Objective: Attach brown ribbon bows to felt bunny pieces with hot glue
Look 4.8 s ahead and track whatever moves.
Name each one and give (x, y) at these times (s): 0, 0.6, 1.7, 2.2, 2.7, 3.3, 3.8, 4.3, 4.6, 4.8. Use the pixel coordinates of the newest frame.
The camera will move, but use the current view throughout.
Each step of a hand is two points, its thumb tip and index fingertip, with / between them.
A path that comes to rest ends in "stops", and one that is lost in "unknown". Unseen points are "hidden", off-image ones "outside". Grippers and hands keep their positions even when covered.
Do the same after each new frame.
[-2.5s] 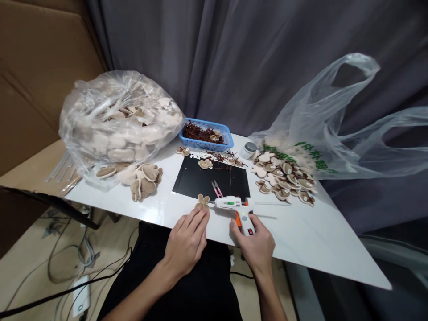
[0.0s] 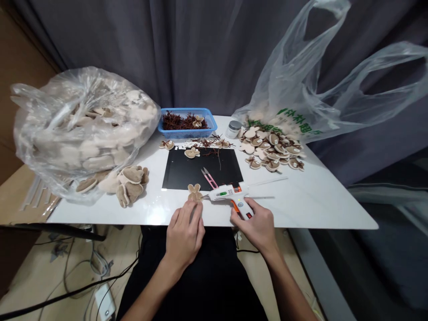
white hot glue gun: (235, 197) (236, 196) (244, 179) (238, 177) (246, 182) stops
brown ribbon bow: hidden hidden hidden hidden (201, 148) (190, 150) (197, 164) (194, 197) (195, 195) (195, 193)
left hand: (199, 217)/(202, 203) (199, 217)/(202, 203) (193, 217)/(199, 202) (189, 219)/(199, 202) (191, 220)/(198, 205) (188, 223)/(198, 208) (191, 221)/(199, 207) (189, 202)/(191, 197) (192, 193)/(194, 195) (191, 190)/(193, 192)
right hand: (233, 208)/(236, 208) (233, 209)/(236, 206) (238, 186)/(248, 186) (243, 179)/(249, 181) (207, 156)/(202, 154) (188, 149)/(190, 145) (195, 164)/(196, 161) (197, 200)/(198, 198) (198, 195)/(196, 194) (197, 190)/(196, 192)

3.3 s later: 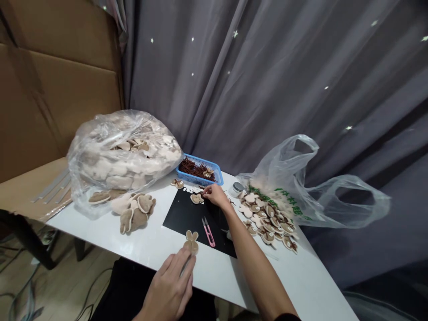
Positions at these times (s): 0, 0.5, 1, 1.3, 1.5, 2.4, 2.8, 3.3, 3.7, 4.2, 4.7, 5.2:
tan felt bunny piece: (191, 242) (194, 241) (201, 243) stops
brown ribbon bow: (201, 193) (208, 209) (202, 241) (202, 239) stops
left hand: (185, 270)/(198, 255) (189, 269)/(200, 255) (197, 245)/(198, 240) (199, 236)/(199, 239) (198, 233)/(198, 236) (197, 236)/(199, 235) (200, 243)/(200, 243) (197, 237)/(198, 242) (198, 239)/(198, 243) (195, 234)/(194, 239) (196, 235)/(196, 244) (195, 237)/(197, 232)
right hand: (200, 192)/(202, 188) (207, 209)/(208, 206) (204, 246)/(205, 243) (205, 241)/(203, 239) (204, 235)/(202, 237) (205, 230)/(203, 233) (200, 225)/(198, 229) (200, 226)/(199, 220) (204, 235)/(201, 237) (203, 236)/(202, 239) (203, 233)/(201, 235) (204, 235)/(202, 240)

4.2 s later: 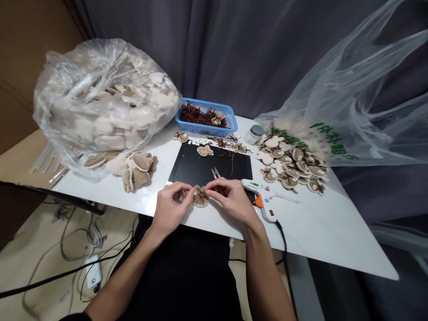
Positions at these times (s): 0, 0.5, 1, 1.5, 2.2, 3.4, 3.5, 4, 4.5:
left hand: (194, 190)/(195, 194) (196, 190)/(197, 198) (196, 191)/(199, 187) (205, 200)/(202, 190) (205, 204)/(202, 193) (205, 204)/(201, 193) (205, 204)/(200, 192) (204, 204)/(200, 193) (204, 204)/(200, 185)

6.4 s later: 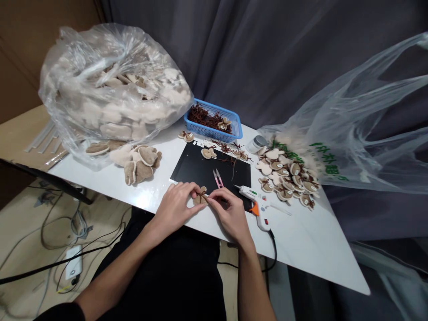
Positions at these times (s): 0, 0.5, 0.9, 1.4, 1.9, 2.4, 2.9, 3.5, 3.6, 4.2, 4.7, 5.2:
left hand: (204, 203)/(200, 196) (203, 204)/(204, 193) (202, 204)/(204, 189) (204, 204)/(203, 191) (200, 203)/(203, 190) (204, 205)/(203, 190) (205, 206)/(202, 188) (205, 209)/(203, 189) (205, 209)/(202, 189) (204, 207)/(203, 189) (208, 204)/(211, 196) (205, 198)/(207, 199)
right hand: (210, 197)/(208, 201) (209, 197)/(208, 202) (208, 193)/(199, 192) (205, 197)/(196, 194) (205, 202)/(192, 196) (215, 201)/(206, 192) (209, 198)/(207, 201) (213, 198)/(210, 202) stops

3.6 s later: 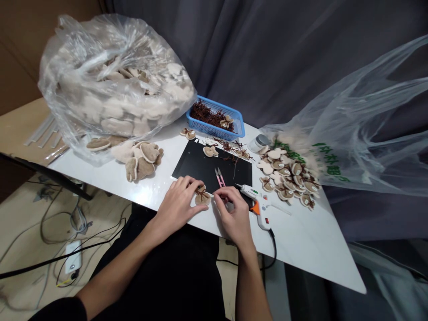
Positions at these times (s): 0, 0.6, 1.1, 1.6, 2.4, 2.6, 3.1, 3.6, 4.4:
left hand: (206, 206)/(204, 187) (205, 204)/(204, 187) (209, 201)/(212, 194) (207, 196)/(208, 197) (206, 193)/(206, 198) (205, 193)/(206, 197) (206, 193)/(206, 198) (206, 192)/(206, 198) (205, 196)/(211, 197)

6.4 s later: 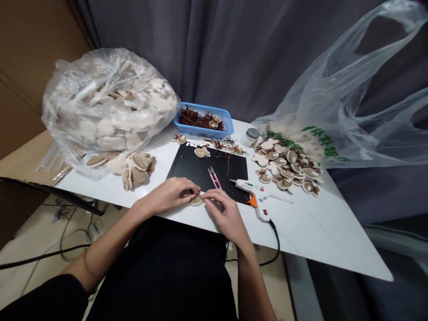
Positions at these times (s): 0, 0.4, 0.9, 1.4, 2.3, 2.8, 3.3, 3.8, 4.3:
left hand: (196, 196)/(199, 198) (197, 196)/(199, 196) (196, 197)/(198, 198) (193, 193)/(196, 195) (189, 192)/(193, 195) (190, 190)/(193, 193) (192, 193)/(195, 196) stops
right hand: (206, 199)/(200, 199) (207, 200)/(200, 200) (211, 200)/(205, 199) (260, 209)/(248, 184) unknown

